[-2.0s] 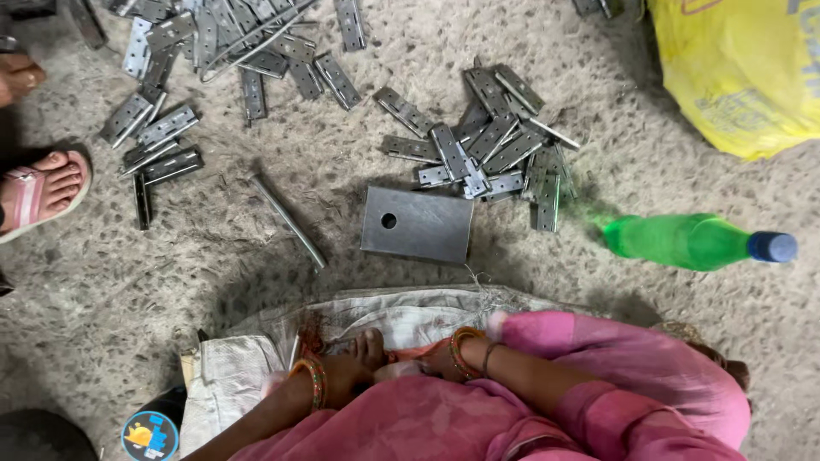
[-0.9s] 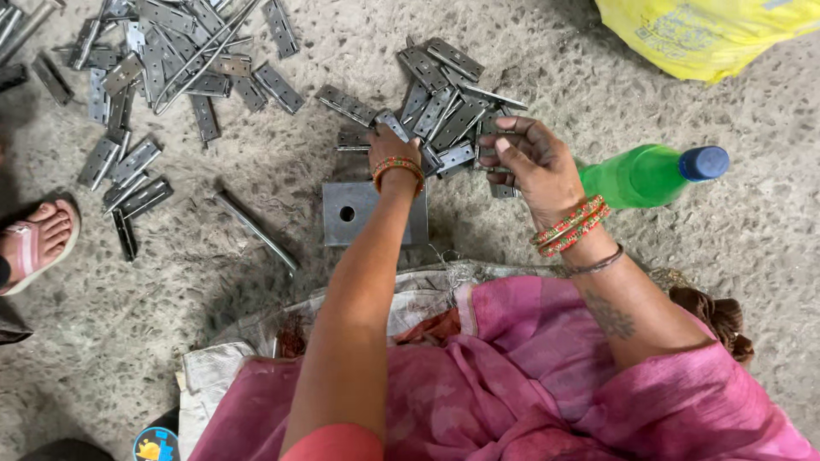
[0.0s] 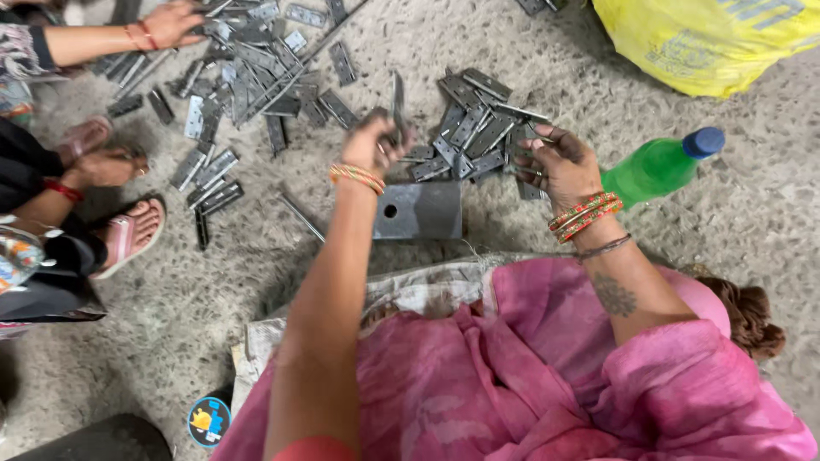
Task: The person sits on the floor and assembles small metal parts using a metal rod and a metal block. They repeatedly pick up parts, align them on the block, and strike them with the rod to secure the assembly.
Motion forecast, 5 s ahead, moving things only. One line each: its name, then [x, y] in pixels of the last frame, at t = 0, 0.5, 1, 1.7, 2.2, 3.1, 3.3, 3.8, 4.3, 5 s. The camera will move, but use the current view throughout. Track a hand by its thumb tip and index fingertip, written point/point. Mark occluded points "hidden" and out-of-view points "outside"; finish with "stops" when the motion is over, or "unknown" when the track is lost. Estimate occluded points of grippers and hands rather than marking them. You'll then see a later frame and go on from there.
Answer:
stack of metal hinges: hidden hidden hidden hidden hidden hidden hidden hidden [537, 152] [565, 142]
metal hinge: [396, 102] [420, 195] [481, 177] [484, 183] [464, 194] [371, 108] [391, 166] [361, 117] hidden hidden
left hand: [394, 114]/[405, 117] [422, 209]/[419, 213] [486, 208]/[476, 205] [486, 206]/[465, 188] [477, 205]/[467, 191] [378, 161]/[374, 156] [397, 185]/[391, 186] [365, 144]/[367, 158] [449, 154]/[445, 165] [449, 170]/[431, 169]
right hand: [535, 144]/[536, 129] [484, 182]/[483, 170] [489, 172]/[479, 176] [504, 170]/[506, 179] [482, 181]/[488, 177] [488, 168]/[482, 167] [487, 166]/[484, 164] [489, 163]/[483, 163] [521, 128]/[529, 124] [563, 113]/[566, 111]

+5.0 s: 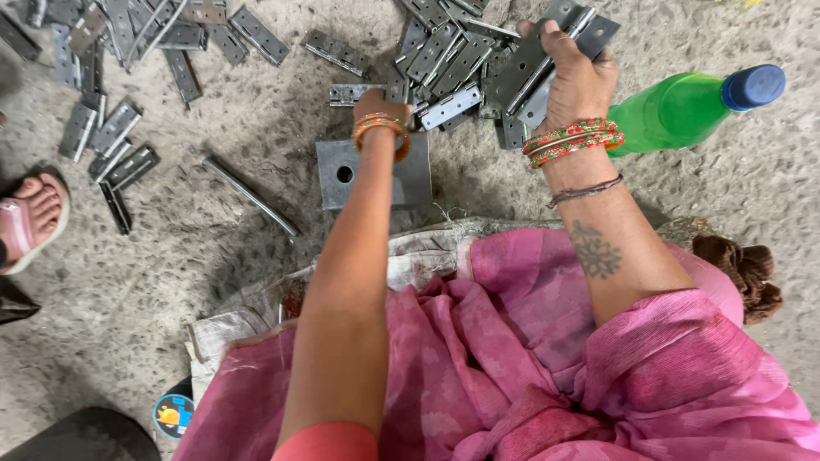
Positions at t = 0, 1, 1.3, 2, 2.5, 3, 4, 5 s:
stack of metal hinges: [551, 67] [464, 140] [477, 123] [450, 122] [565, 51] [565, 59] [471, 129] [459, 131]
metal hinge: [400, 102] [433, 133] [451, 124] [410, 119] hidden hidden hidden hidden
metal hinge: [450, 106] [450, 106] [450, 106] [450, 106] [450, 106] [462, 104] [407, 126] [423, 131]
left hand: [410, 104]/[389, 103] [432, 166]/[415, 148] [439, 141]/[430, 138] [380, 113]/[389, 114] [440, 116]/[432, 97] [450, 122]/[446, 90] [408, 155]/[397, 147] [428, 145]/[427, 129]
right hand: [550, 26]/[553, 23] [442, 124]/[454, 129] [439, 120]/[458, 105] [440, 88]/[437, 94] [555, 15]/[560, 2] [568, 31]/[572, 14] [455, 105]/[465, 101] [440, 137]/[442, 104]

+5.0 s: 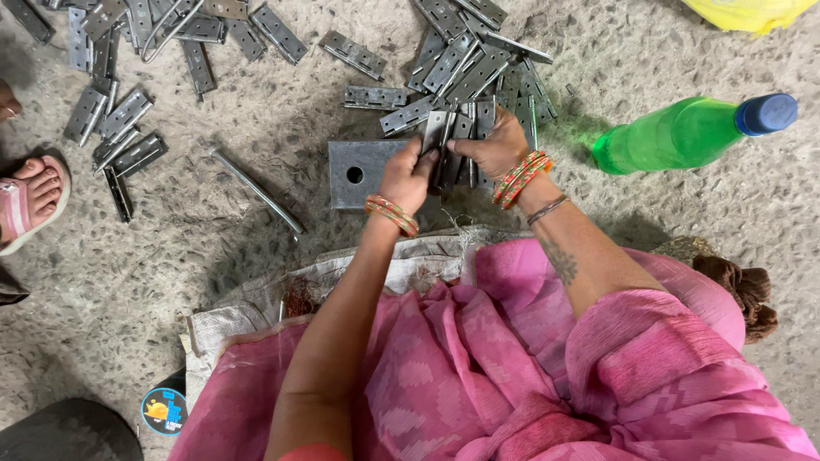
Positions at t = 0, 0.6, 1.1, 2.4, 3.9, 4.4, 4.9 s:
stack of metal hinges: [469, 141] [472, 141] [494, 114] [489, 123] [470, 96] [428, 116] [416, 142]
metal hinge: [436, 138] [431, 119] hidden hidden hidden hidden hidden
metal hinge: [375, 97] [375, 97] [373, 97] [382, 155] [425, 100] [409, 104] [406, 111]
left hand: [437, 152]/[437, 137] [432, 130]/[422, 133] [383, 120]/[377, 99] [381, 168]/[387, 144] [438, 96]/[436, 90] [395, 107]/[398, 94] [365, 161]/[376, 136]
right hand: [450, 146]/[454, 114] [476, 90]/[476, 112] [490, 94]/[492, 80] [480, 103]/[481, 88] [454, 75]/[465, 70] [419, 83]/[424, 90] [411, 115]/[407, 108]

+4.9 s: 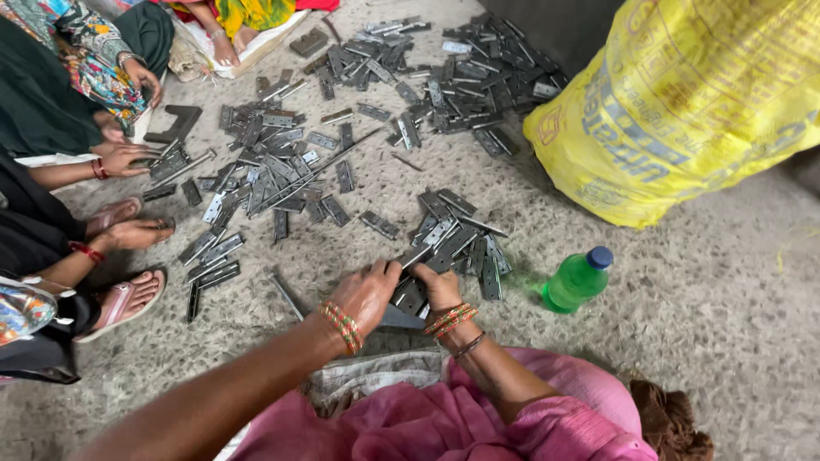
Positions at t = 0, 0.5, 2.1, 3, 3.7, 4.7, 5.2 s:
metal rod: [288, 297] [288, 297] [268, 293] [375, 297] [308, 286] [315, 258] [315, 258]
stack of metal hinges: [415, 284] [441, 316] [488, 305] [475, 305] [480, 299] [478, 315] [473, 310]
metal hinge: [407, 260] [425, 295] [400, 295] [400, 295] [400, 295] [409, 236] [374, 221]
left hand: [377, 290]/[387, 274] [411, 316]/[414, 305] [323, 325]/[300, 327] [369, 347]/[357, 351] [319, 322]/[309, 335] [399, 246]/[412, 229] [375, 237]/[375, 237]
right hand: [412, 266]/[411, 262] [434, 297]/[433, 302] [479, 294]/[484, 281] [466, 291]/[472, 281] [470, 286]/[474, 277] [469, 302]/[472, 293] [462, 299]/[468, 288]

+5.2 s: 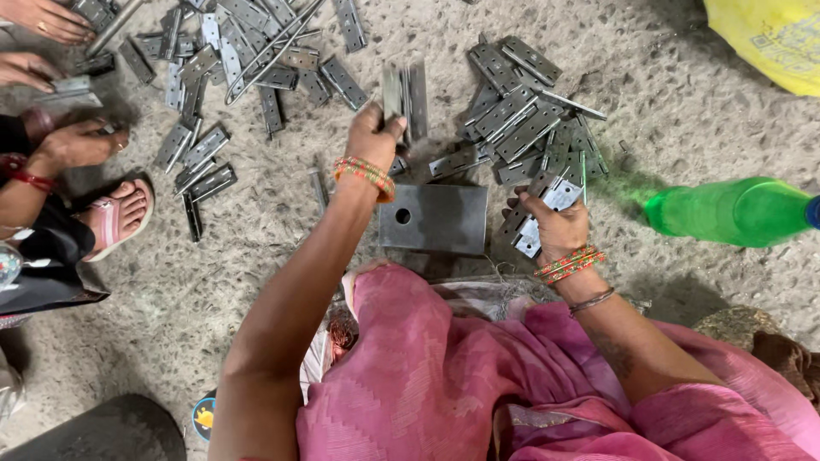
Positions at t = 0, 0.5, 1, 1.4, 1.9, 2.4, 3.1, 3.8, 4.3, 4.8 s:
metal rod: [319, 192] [319, 192] [319, 192] [319, 192] [319, 192] [316, 203] [297, 205] [416, 224] [442, 235] [314, 213]
stack of metal hinges: [538, 213] [534, 213] [525, 217] [525, 215] [519, 210] [511, 202] [461, 189] [461, 188] [452, 191] [481, 195]
metal hinge: [405, 100] [413, 186] [408, 190] [410, 173] [471, 188] hidden hidden hidden hidden hidden
left hand: [403, 114]/[402, 113] [403, 185]/[407, 196] [400, 198]/[403, 210] [403, 188]/[409, 196] [451, 199]/[455, 211] [369, 214]/[355, 211] [329, 207]/[319, 216] [417, 237]/[410, 221] [425, 246]/[422, 232] [326, 230]/[317, 227]
right hand: [525, 198]/[534, 182] [520, 200]/[524, 187] [511, 201]/[514, 191] [513, 196]/[516, 189] [562, 170]/[506, 183] [509, 180]/[507, 175] [444, 205]/[438, 174] [441, 203]/[435, 174] [435, 204]/[429, 174] [476, 185]/[482, 174]

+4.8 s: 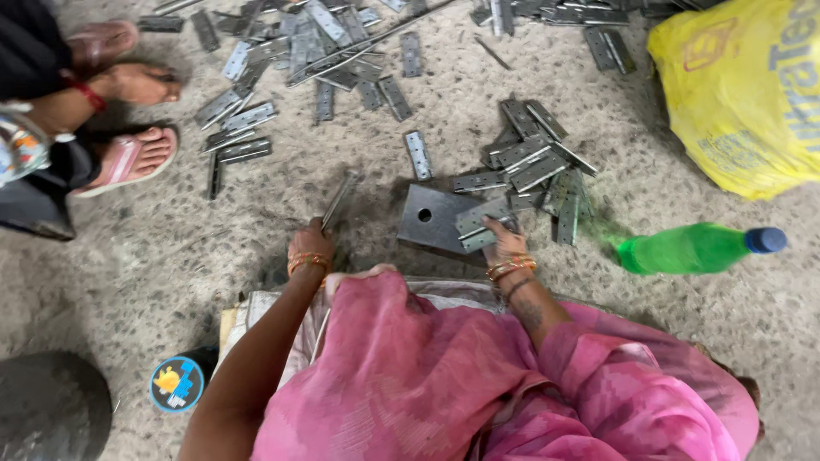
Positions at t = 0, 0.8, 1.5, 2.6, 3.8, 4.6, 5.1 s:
stack of metal hinges: [484, 224] [411, 207] outside hidden hidden hidden hidden
metal hinge: [479, 182] hidden hidden [472, 188] [454, 217] [497, 238] [464, 246]
left hand: [333, 226]/[323, 223] [424, 240]/[422, 223] outside [450, 190]/[457, 173] [421, 234]/[435, 216] [480, 247]/[480, 235] [434, 249]/[434, 239]
right hand: [483, 213]/[488, 207] [406, 228]/[395, 185] [466, 205]/[460, 178] [518, 228]/[525, 214] [472, 261]/[476, 250] [501, 243]/[498, 237] [473, 248]/[474, 235]

